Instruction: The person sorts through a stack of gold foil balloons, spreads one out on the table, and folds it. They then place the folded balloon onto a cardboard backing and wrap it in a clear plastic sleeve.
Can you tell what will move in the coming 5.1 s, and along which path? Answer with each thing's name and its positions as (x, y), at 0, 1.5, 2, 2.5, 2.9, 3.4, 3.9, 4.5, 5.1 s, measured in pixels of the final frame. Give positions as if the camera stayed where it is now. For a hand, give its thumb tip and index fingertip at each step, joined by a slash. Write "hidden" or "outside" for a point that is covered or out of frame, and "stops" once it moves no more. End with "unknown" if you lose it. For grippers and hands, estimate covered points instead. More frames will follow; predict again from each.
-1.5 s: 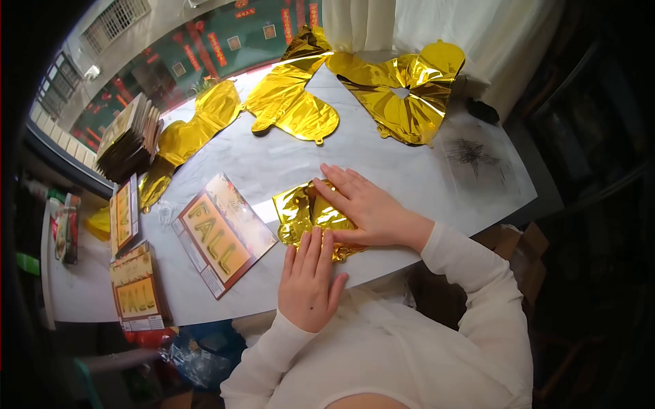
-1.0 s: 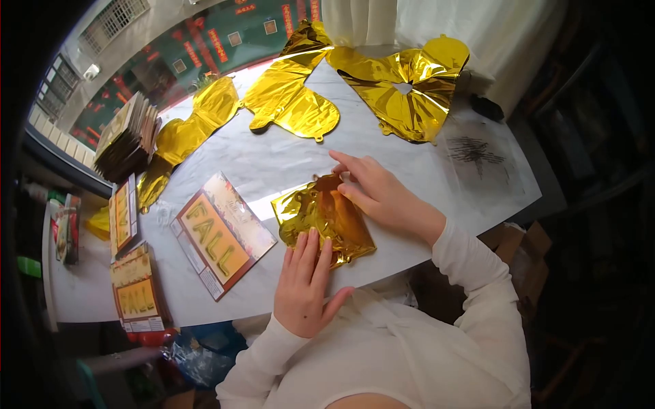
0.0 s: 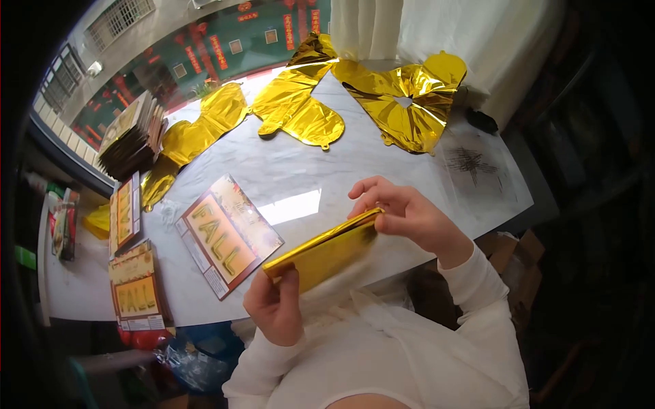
folded gold foil balloon: (323, 252) (412, 227) (326, 264) (314, 237) (325, 219) (310, 226) (291, 250) stops
cardboard backing card with FALL print: (227, 235) (233, 247) (289, 251) stops
small white ribbon bundle: (168, 212) (168, 212) (168, 212) (165, 215) (163, 233) (271, 266) hidden hidden hidden
left hand: (295, 274)/(295, 257) (207, 318)/(185, 310) (250, 287)/(248, 261) (169, 220)/(162, 217) (173, 235)/(169, 236) (242, 272)/(235, 246) (285, 260)/(257, 224) (288, 258)/(261, 222) (216, 245)/(196, 212)
right hand: (365, 217)/(351, 214) (442, 204)/(431, 192) (353, 224)/(346, 216) (327, 195)/(321, 194) (341, 177)/(335, 178) (326, 187)/(320, 192) (288, 218)/(284, 218) (300, 245)/(283, 211) unknown

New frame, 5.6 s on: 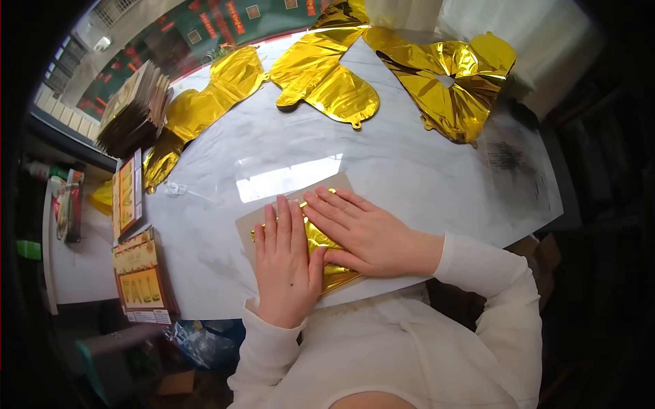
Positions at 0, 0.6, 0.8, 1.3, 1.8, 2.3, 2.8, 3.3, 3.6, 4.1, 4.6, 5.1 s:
folded gold foil balloon: (310, 243) (314, 244) (315, 244) (315, 245) (314, 246) (314, 245) (316, 245) (319, 276) (317, 282) (315, 304) (318, 310) (312, 298)
cardboard backing card with FALL print: (307, 239) (307, 239) (307, 239) (307, 239) (307, 239) (307, 239) (308, 239) (314, 265) (313, 271) (315, 292) (321, 300) (316, 287)
clear plastic sleeve with warning text: hidden hidden hidden hidden hidden hidden hidden (528, 177) (521, 182) (442, 219) (404, 225) (365, 228)
left hand: (316, 247)/(294, 203) (319, 246)/(294, 204) (319, 246)/(294, 204) (319, 246)/(298, 204) (321, 246)/(301, 205) (320, 246)/(300, 205) (317, 255)/(293, 211) (320, 305)/(321, 264) (322, 310)/(325, 271) (317, 324)/(327, 293) (322, 330)/(333, 303) (307, 321)/(325, 297)
right hand: (328, 249)/(310, 204) (341, 194)/(340, 187) (339, 198)/(342, 193) (324, 206)/(335, 205) (329, 198)/(338, 195) (326, 225)/(308, 195) (322, 253)/(317, 192) (392, 234)/(410, 185) (477, 217)/(489, 199) (423, 253)/(412, 235) (424, 250)/(408, 222) (382, 258)/(366, 233)

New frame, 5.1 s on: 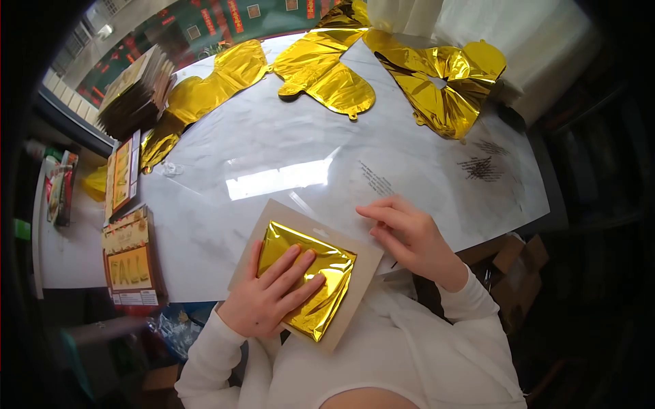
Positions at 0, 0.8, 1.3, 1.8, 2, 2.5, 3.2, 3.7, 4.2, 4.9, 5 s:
folded gold foil balloon: (304, 278) (321, 290) (324, 291) (316, 264) (318, 263) (322, 252) (313, 242) stops
cardboard backing card with FALL print: (306, 274) (324, 287) (326, 287) (317, 263) (319, 262) (323, 252) stops
clear plastic sleeve with warning text: (363, 194) (361, 190) (368, 185) (365, 180) (367, 177) (369, 177) (381, 180) stops
left hand: (298, 303)/(318, 277) (306, 322)/(345, 297) (305, 320)/(347, 296) (296, 296)/(339, 266) (302, 294)/(339, 264) (314, 303)/(344, 253) (339, 273)/(342, 225) (350, 285)/(338, 222) (343, 284)/(339, 221) stops
right hand: (375, 238)/(360, 212) (364, 231)/(355, 208) (373, 217)/(364, 204) (371, 233)/(366, 214) (370, 233)/(368, 212) (379, 226)/(372, 213) (373, 254)/(368, 247) (369, 255)/(362, 252) (361, 261)/(359, 259) (358, 269)/(359, 266) (354, 268)/(357, 265)

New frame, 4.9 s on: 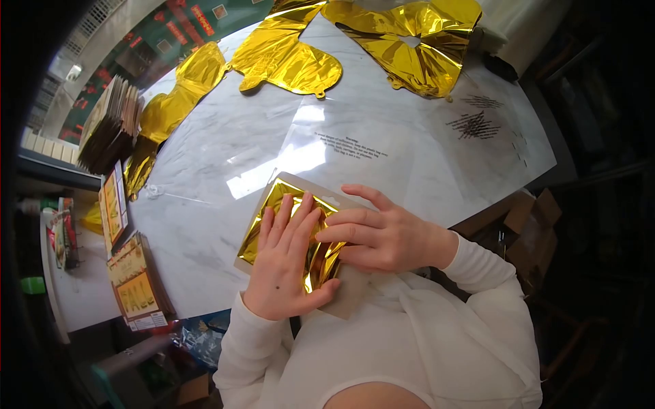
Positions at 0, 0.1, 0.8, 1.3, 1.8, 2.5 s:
left hand: (330, 277)/(318, 210) (331, 276)/(318, 209) (327, 271)/(319, 210) (326, 270)/(319, 209) (325, 269)/(319, 209) (317, 265)/(317, 210)
right hand: (349, 259)/(349, 256) (345, 259)/(347, 255) (343, 270)/(344, 270) (347, 263)/(347, 259) (346, 263)/(354, 265) (338, 268)/(318, 267)

